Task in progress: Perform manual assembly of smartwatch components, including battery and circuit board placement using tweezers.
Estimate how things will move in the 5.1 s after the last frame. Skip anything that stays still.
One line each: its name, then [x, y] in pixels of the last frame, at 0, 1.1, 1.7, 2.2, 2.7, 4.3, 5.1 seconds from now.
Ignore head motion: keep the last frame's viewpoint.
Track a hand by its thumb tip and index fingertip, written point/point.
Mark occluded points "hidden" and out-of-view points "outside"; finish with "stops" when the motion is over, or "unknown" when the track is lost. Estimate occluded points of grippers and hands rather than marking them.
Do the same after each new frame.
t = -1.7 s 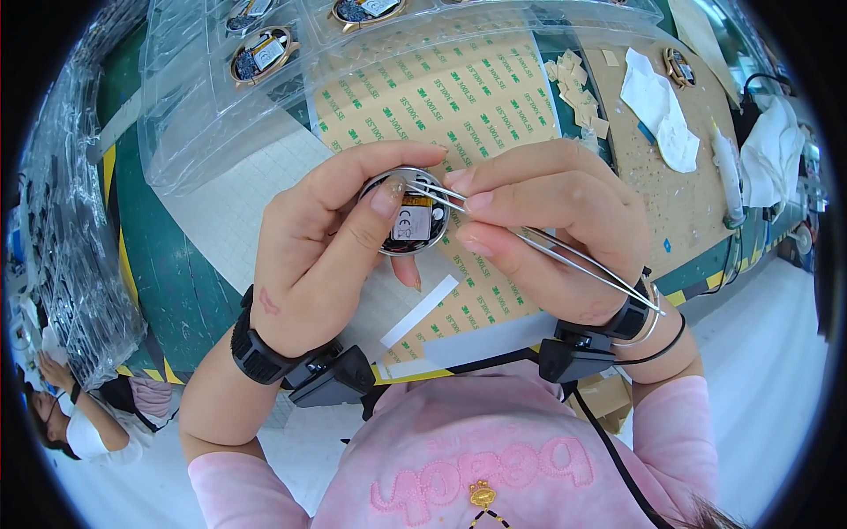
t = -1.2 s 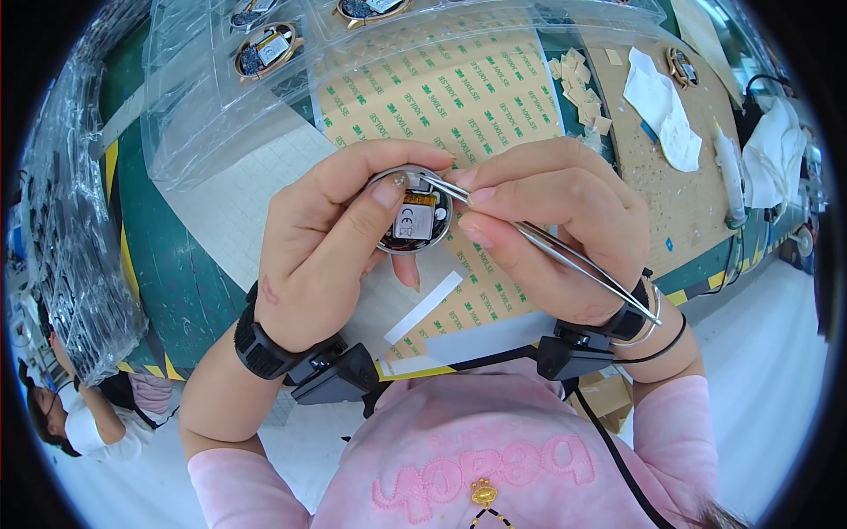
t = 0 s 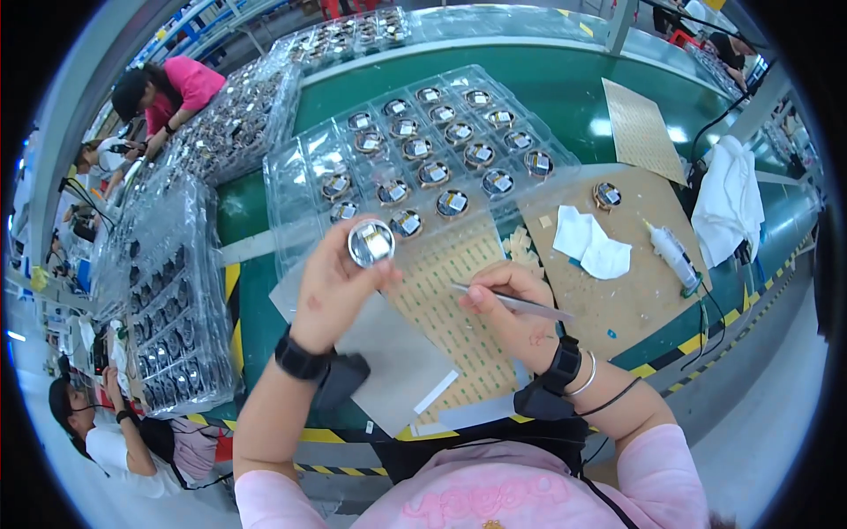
metal tweezers: [513, 303] [496, 310] [508, 294] [512, 298] [471, 389] [460, 393] [479, 342]
round open smartwatch case: [372, 243] [373, 167] stops
round open smartwatch case: [369, 143] [360, 139] [384, 299] [392, 327] [398, 319] hidden [396, 321]
left hand: [385, 263]/[377, 222] [362, 143]/[350, 143] [393, 295]/[392, 266] [402, 312]/[415, 299] [418, 320]/[423, 298] unknown
right hand: [475, 293]/[476, 287] [450, 304]/[455, 301] [467, 290]/[469, 287] [473, 288]/[477, 284] [438, 407]/[442, 400] [429, 407]/[436, 401] [449, 359]/[456, 350]

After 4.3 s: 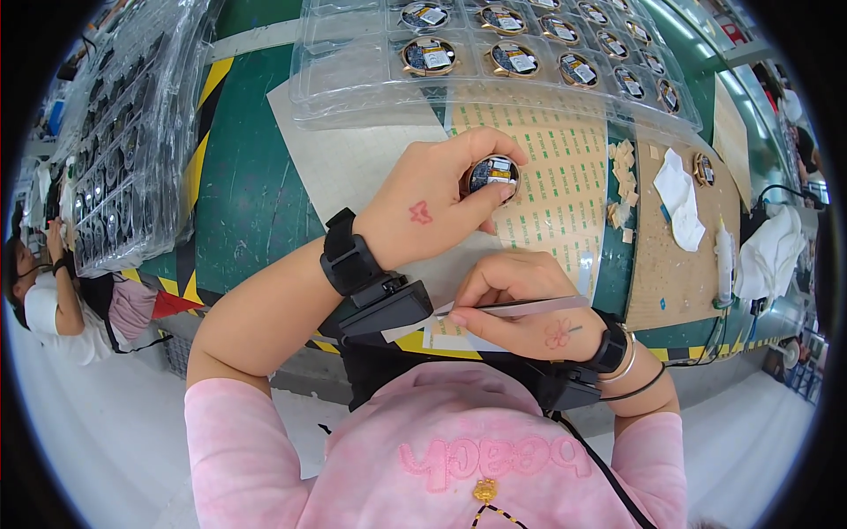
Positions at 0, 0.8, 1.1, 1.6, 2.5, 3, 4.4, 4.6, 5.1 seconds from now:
metal tweezers: [513, 308] [597, 257] [603, 233] [597, 237] [597, 240] [592, 248] [578, 261] stops
round open smartwatch case: hidden [488, 180] [500, 211] [500, 220] stops
right hand: [463, 314]/[476, 308] [548, 264]/[555, 253] [573, 227]/[581, 213] [558, 236]/[573, 220] [556, 237]/[570, 225] [548, 238]/[566, 228] [535, 246]/[556, 232] stops

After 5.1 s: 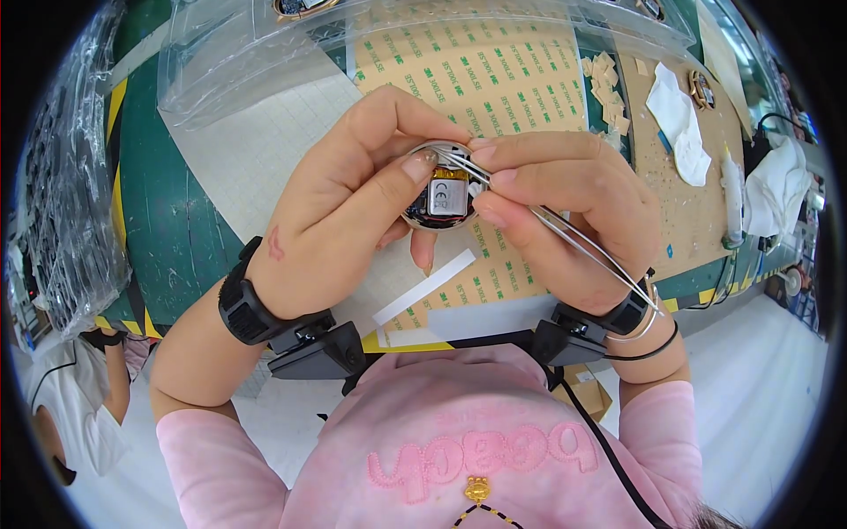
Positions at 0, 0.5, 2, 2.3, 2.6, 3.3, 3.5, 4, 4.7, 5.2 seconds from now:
metal tweezers: [551, 225] [557, 218] [592, 222] [624, 185] [613, 168] [571, 179] [562, 187] [550, 178] [578, 167] [585, 186]
round open smartwatch case: [442, 185] hidden [441, 168] [429, 144] [362, 6] outside stops
round open smartwatch case: hidden hidden hidden outside outside outside outside hidden [341, 100] [359, 113]
right hand: [490, 209]/[511, 191] [498, 201]/[519, 185] [536, 188]/[551, 179] [573, 143]/[579, 137] [564, 124]/[566, 121] [508, 143]/[514, 138] [495, 150]/[506, 144] [483, 146]/[495, 144] [505, 140]/[510, 134] [515, 166]/[525, 160]

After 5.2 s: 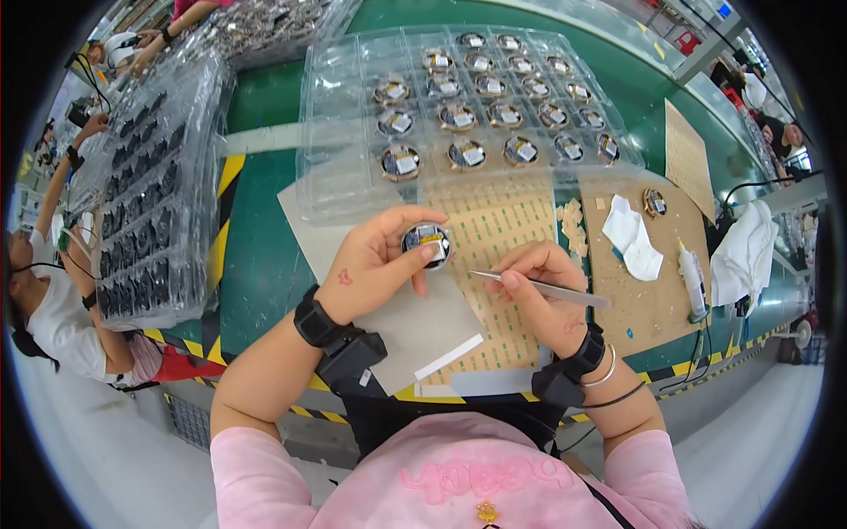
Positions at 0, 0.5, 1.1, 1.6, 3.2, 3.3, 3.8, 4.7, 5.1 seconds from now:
metal tweezers: [545, 288] [485, 362] [479, 364] [479, 359] [527, 295] [527, 296] [527, 296] [524, 304] [523, 308]
round open smartwatch case: [426, 246] [452, 274] hidden hidden [455, 295] stops
left hand: [432, 252]/[441, 221] [454, 282]/[472, 259] unknown
right hand: [505, 280]/[512, 277] [446, 374]/[456, 367] [435, 378]/[450, 368] [436, 376]/[445, 367] [499, 296]/[511, 287] stops

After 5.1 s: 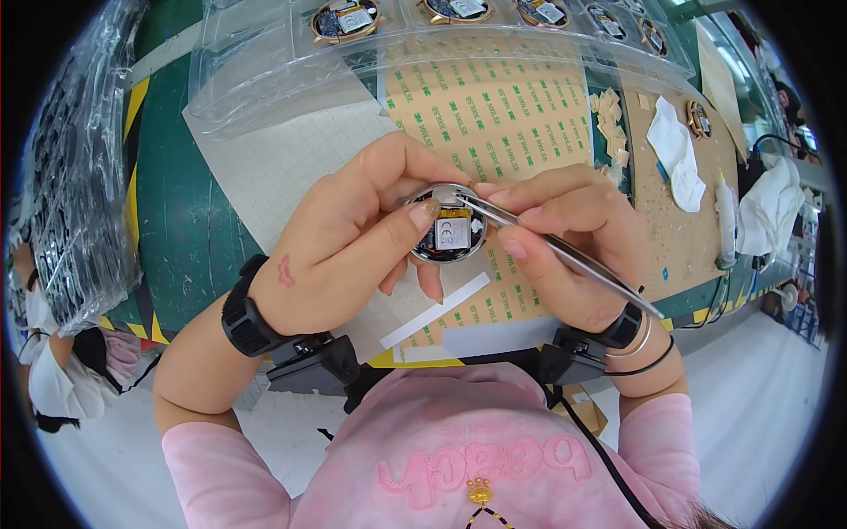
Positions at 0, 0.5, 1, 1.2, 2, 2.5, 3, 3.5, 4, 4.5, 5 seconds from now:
metal tweezers: [559, 247] [551, 256] [552, 257] [549, 254] [540, 258] [543, 249] [553, 255] [560, 262] [576, 240] [549, 244] [541, 229]
round open smartwatch case: [447, 224] [444, 217] [447, 219] [445, 220] [437, 226] [443, 225] [447, 224] [448, 214] outside outside outside
left hand: [424, 207]/[450, 180] [424, 194]/[451, 173] [428, 193]/[451, 177] [428, 193]/[451, 177] [424, 190]/[455, 183] [431, 201]/[460, 179] [430, 203]/[460, 173] [422, 196]/[455, 164] [386, 28]/outside outside outside
right hand: [507, 238]/[531, 219] [500, 246]/[530, 233] [494, 248]/[523, 231] [499, 244]/[526, 231] [494, 244]/[520, 230] [491, 236]/[513, 224] [502, 242]/[527, 230] [504, 241]/[530, 236] [510, 211]/[532, 201] [485, 213]/[506, 206] [481, 210]/[506, 203]

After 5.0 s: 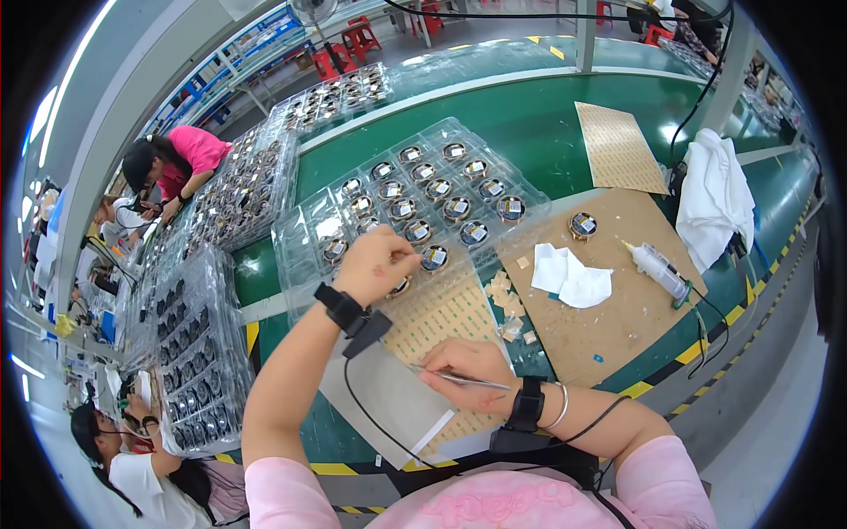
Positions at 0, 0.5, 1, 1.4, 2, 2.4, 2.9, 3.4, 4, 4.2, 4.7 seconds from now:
metal tweezers: [461, 378] [466, 374] [463, 376] [462, 376] [466, 372] [472, 372] [469, 376] [472, 370] [474, 357] stops
round open smartwatch case: [434, 258] [434, 258] [434, 258] [434, 258] [364, 292] [366, 341] [378, 354] [392, 354] [369, 342] [370, 345] [369, 360]
clear plastic tray of watch cases: [401, 214] [390, 221] [375, 232] [358, 241] stops
left hand: [413, 257]/[405, 254] [399, 271]/[391, 269] [378, 282]/[380, 274] [361, 296]/[362, 287] [368, 290]/[362, 286] [374, 336]/[370, 323] [388, 351]/[395, 337] [399, 350]/[401, 332] [378, 335]/[376, 316] [380, 338]/[379, 320] [378, 354]/[378, 336]
right hand: [426, 379]/[433, 373] [430, 373]/[437, 367] [426, 374]/[434, 367] [424, 377]/[433, 370] [427, 377]/[436, 368] [433, 375]/[437, 369] [439, 373]/[442, 365] [437, 372]/[441, 366] [436, 357]/[443, 351] stops

